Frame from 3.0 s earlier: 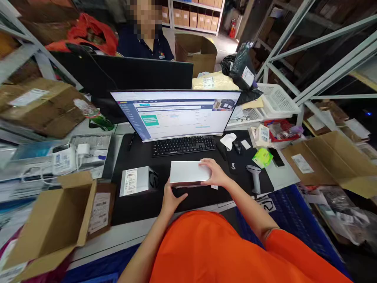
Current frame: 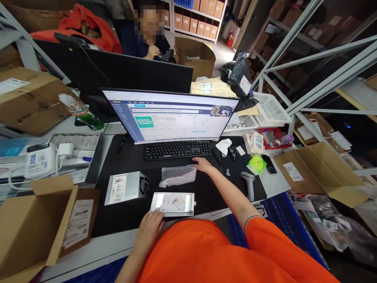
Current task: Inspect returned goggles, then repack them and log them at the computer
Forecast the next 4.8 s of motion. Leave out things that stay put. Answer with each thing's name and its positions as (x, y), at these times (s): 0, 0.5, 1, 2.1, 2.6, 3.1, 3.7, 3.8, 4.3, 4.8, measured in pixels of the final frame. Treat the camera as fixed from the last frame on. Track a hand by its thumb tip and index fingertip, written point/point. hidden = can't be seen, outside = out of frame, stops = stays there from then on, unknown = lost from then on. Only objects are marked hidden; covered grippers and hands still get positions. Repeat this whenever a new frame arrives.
white inner box tray: (173, 204) (173, 205) (172, 206) (173, 197) (179, 170) (180, 165) stops
frosted plastic bag: (178, 175) (179, 175) (180, 168) (194, 169) (193, 176) (193, 187) (167, 210) (168, 209) (177, 205) (190, 193)
black zippered goggle case: (178, 174) (179, 174) (181, 167) (193, 167) (193, 175) (193, 187) (167, 208) (168, 208) (175, 205) (188, 195)
left hand: (163, 220)/(165, 215) (163, 217)/(166, 216) (161, 220)/(166, 217) (166, 210)/(167, 209) (174, 180)/(174, 182) (182, 191)/(173, 170) (167, 219)/(150, 194) (168, 219)/(149, 195) (179, 216)/(163, 193) (187, 212)/(179, 194)
right hand: (196, 165)/(192, 161) (198, 168)/(197, 159) (189, 176)/(187, 163) (196, 180)/(201, 162) unknown

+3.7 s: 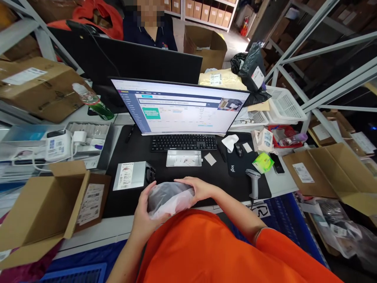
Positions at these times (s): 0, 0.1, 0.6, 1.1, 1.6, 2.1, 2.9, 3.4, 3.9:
frosted plastic bag: (170, 200) (171, 200) (180, 196) (193, 187) (187, 180) (204, 168) (171, 185) (170, 200) (185, 201)
black zippered goggle case: (170, 198) (171, 198) (178, 196) (191, 188) (190, 178) (203, 169) (168, 187) (169, 198) (185, 202)
left hand: (169, 208)/(154, 183) (170, 209)/(153, 185) (181, 207)/(167, 183) (189, 204)/(182, 185) (185, 193)/(191, 182) (178, 199)/(171, 188) (173, 198)/(175, 200) (144, 214)/(146, 214) (177, 208)/(182, 205)
right hand: (187, 210)/(174, 181) (186, 210)/(175, 180) (189, 195)/(186, 196) (211, 167)/(208, 171) (217, 179)/(216, 163) (220, 185)/(223, 164) (199, 194)/(195, 187) (194, 195)/(197, 196) (196, 209)/(194, 209)

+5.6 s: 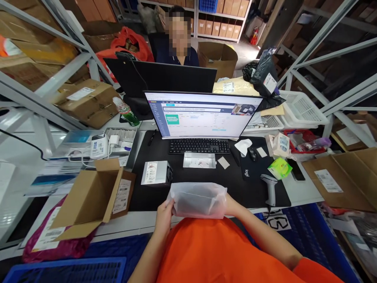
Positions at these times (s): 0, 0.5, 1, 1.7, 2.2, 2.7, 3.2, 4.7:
frosted plastic bag: (197, 200) (160, 216) (157, 212) (152, 205) stops
black zippered goggle case: (196, 202) (237, 174) (214, 177) (193, 181) (197, 188) (194, 187) (206, 197) (206, 184)
left hand: (174, 197)/(178, 201) (138, 223)/(136, 231) unknown
right hand: (207, 212)/(201, 192) (246, 176)/(244, 172) (224, 176)/(211, 185) (204, 194)/(204, 179) (209, 206)/(209, 173) (215, 188)/(213, 171) (212, 175)/(207, 172) (206, 160)/(207, 168)

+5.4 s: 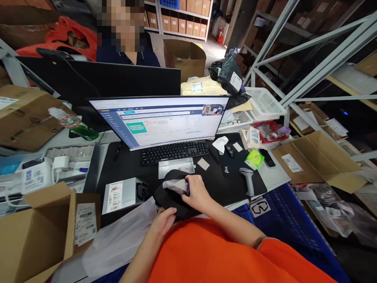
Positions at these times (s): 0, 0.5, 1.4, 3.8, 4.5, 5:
grey pouch with blue drawstring: (176, 186) (206, 175) (206, 187) (201, 190) (168, 209) (175, 204)
right hand: (183, 195)/(184, 181) (210, 182)/(204, 172) (206, 166)/(204, 165) (211, 183)/(207, 183) (185, 211)/(180, 203) (185, 204)/(179, 207)

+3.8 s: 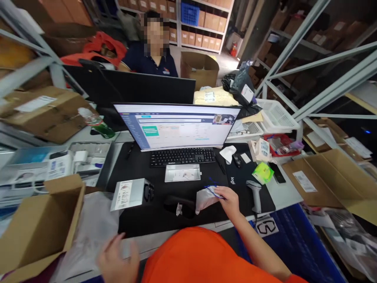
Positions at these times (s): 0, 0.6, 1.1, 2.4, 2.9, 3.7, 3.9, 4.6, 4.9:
grey pouch with blue drawstring: (206, 198) (172, 216) (180, 211) (170, 213) (175, 219) (182, 209) (181, 210) (193, 185) (198, 184)
left hand: (141, 238)/(134, 232) (175, 219)/(164, 206) (173, 229)/(165, 214) (176, 216)/(165, 205) (169, 227)/(173, 210) (155, 209)/(163, 202) (167, 210)/(166, 207) (177, 184)/(176, 184) (187, 186)/(184, 184)
right hand: (216, 193)/(212, 192) (189, 218)/(185, 210) (190, 211)/(183, 213) (192, 215)/(185, 213) (188, 216)/(182, 213) (199, 208)/(196, 205) (199, 212)/(198, 207) (247, 184)/(243, 183) (247, 181)/(245, 181)

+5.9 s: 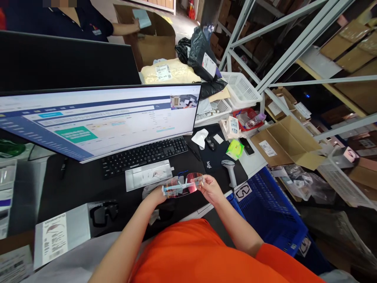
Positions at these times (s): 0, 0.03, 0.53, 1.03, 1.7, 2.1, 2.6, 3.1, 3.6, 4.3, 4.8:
black zippered goggle case: (165, 211) (165, 211) (165, 211) (165, 211) (165, 211) (165, 211) (165, 211) (165, 211) (153, 213) (151, 209) (145, 213)
mirrored-lens goggles: (182, 186) (182, 185) (157, 212) (139, 209) (144, 211) (129, 223) (97, 246) (47, 282) (66, 256) (60, 269) (72, 255)
thin white protective sleeve: hidden hidden hidden (184, 223) (165, 209) (161, 209) (150, 194) (155, 193) hidden hidden hidden
small white cleaning cloth: (154, 216) (154, 216) (154, 216) (154, 216) (154, 216) (154, 216) (154, 216) (154, 216) (154, 216) (156, 212) (161, 203)
left hand: (174, 186)/(174, 183) (174, 187)/(174, 183) (143, 224)/(145, 209) (114, 229)/(121, 228) (144, 235)/(124, 196) (125, 242)/(116, 249) unknown
right hand: (201, 183)/(200, 181) (200, 183)/(199, 181) (174, 191)/(172, 188) (169, 190)/(165, 196) (165, 218)/(158, 215) (172, 215)/(165, 208) (155, 200)/(145, 201) (161, 196)/(151, 197) (166, 216)/(161, 200) (162, 215)/(160, 210) (163, 195)/(163, 199)

